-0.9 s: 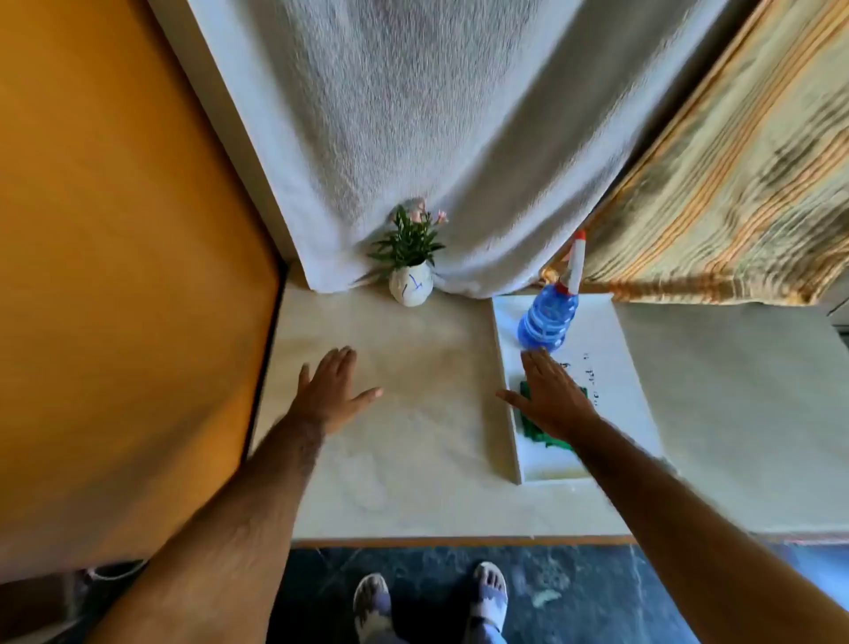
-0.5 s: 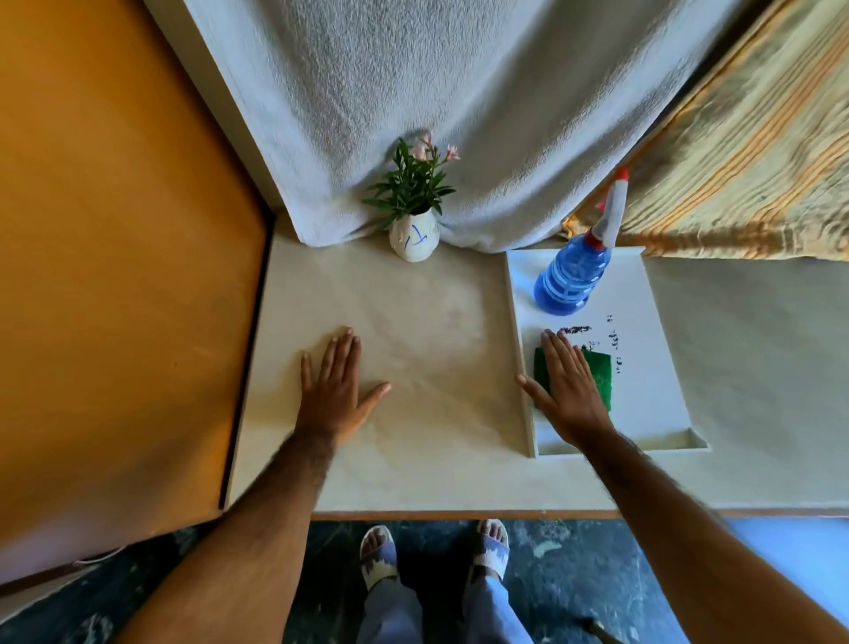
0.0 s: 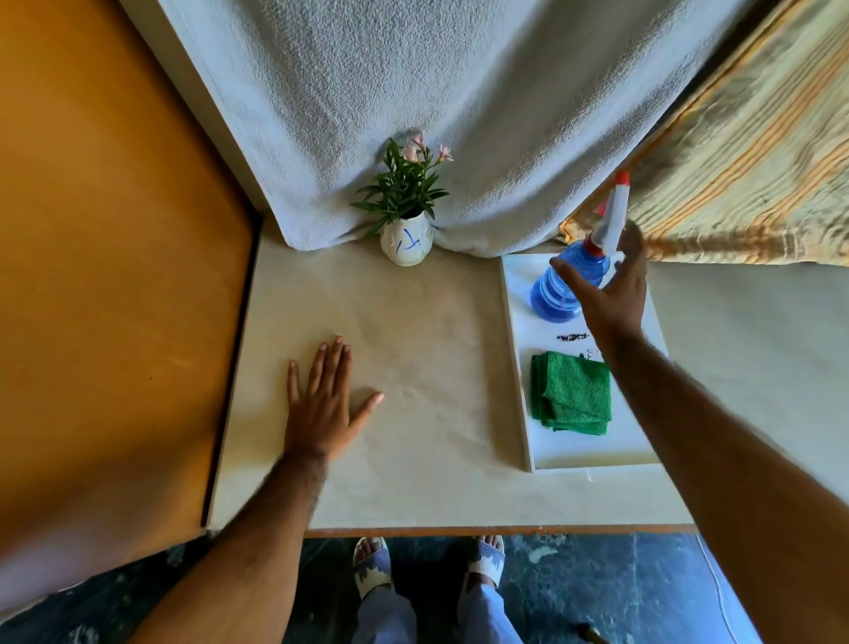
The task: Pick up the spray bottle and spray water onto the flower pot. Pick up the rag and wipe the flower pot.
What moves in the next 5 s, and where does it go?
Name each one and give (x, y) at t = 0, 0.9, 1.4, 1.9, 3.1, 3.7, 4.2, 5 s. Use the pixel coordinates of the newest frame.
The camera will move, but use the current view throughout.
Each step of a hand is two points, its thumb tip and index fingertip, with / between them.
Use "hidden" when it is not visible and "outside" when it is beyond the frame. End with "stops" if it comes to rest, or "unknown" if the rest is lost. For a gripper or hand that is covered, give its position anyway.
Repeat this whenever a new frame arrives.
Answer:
blue spray bottle: (576, 270) (456, 343) (455, 341) (510, 270) (575, 268) stops
folded green rag: (572, 392) (572, 392) (572, 392) (572, 392) (572, 392) (562, 377) (387, 290) (387, 272)
right hand: (557, 262)/(616, 233) (424, 294)/(421, 286) (411, 276)/(427, 294) (507, 234)/(502, 224) (523, 388)/(556, 337) (579, 400)/(562, 348) (401, 297)/(380, 287) (403, 279)/(379, 275)

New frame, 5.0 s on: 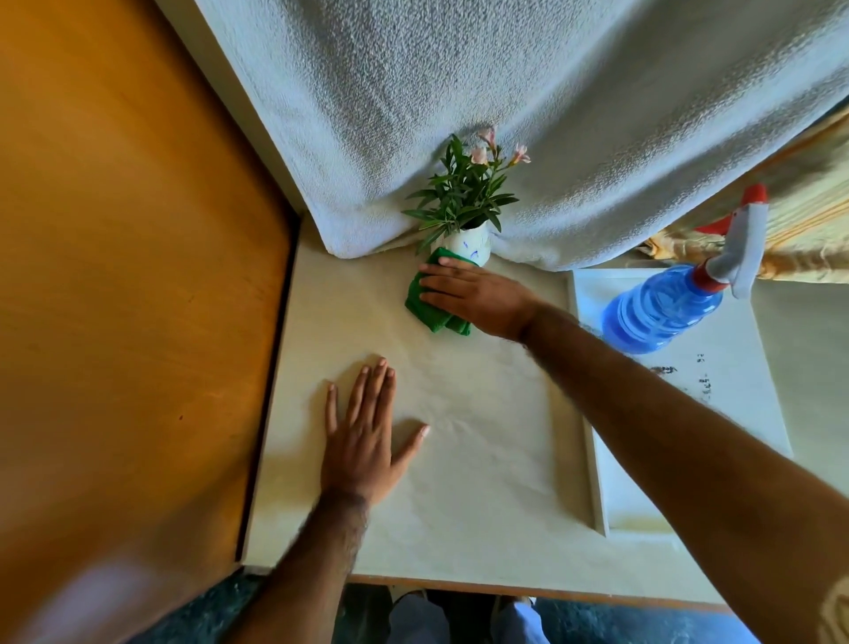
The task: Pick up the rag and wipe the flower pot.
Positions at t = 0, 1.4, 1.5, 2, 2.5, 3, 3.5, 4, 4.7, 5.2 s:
folded green rag: (440, 292) (482, 276) (482, 275) (485, 299) (456, 282) (454, 293) (472, 311) (449, 287) (477, 375) (682, 491)
right hand: (456, 297)/(429, 291) (478, 285)/(460, 270) (479, 289)/(461, 271) (488, 307)/(470, 294) (455, 297)/(437, 280) (451, 308)/(444, 288) (468, 325)/(461, 306) (453, 296)/(436, 287) (490, 351)/(468, 309) (658, 469)/(650, 410)

